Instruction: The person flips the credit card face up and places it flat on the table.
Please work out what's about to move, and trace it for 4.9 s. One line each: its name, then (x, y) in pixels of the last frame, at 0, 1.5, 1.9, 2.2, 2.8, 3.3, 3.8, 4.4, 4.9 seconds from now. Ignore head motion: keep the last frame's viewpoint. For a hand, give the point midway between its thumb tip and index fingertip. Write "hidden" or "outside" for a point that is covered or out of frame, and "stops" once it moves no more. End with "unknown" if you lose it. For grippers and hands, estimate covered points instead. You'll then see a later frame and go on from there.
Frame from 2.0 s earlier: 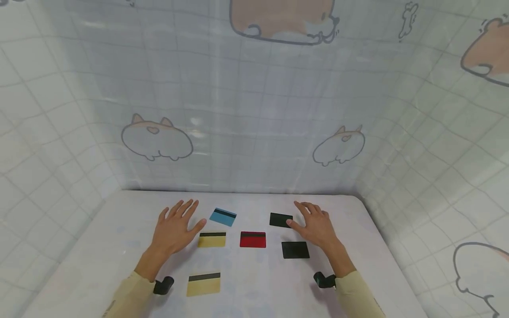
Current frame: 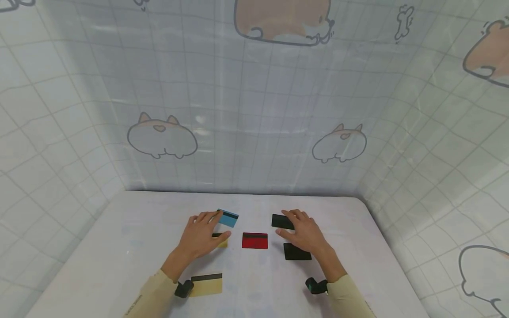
left hand: (218, 224) (226, 234) (228, 234) (230, 234) (232, 236) (233, 238) (238, 237) stops
right hand: (273, 223) (260, 231) (259, 231) (258, 232) (256, 235) (253, 239) stops

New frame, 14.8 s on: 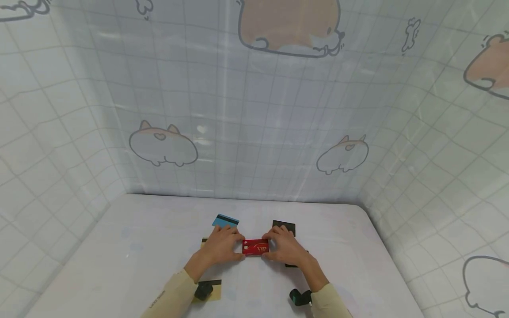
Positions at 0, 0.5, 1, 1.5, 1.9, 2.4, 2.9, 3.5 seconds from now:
left hand: (237, 252) (237, 251) (237, 251) (237, 253) (238, 254) (246, 249) (253, 251) (262, 260)
right hand: (255, 250) (255, 250) (254, 251) (255, 253) (255, 253) (259, 248) (269, 249) (279, 259)

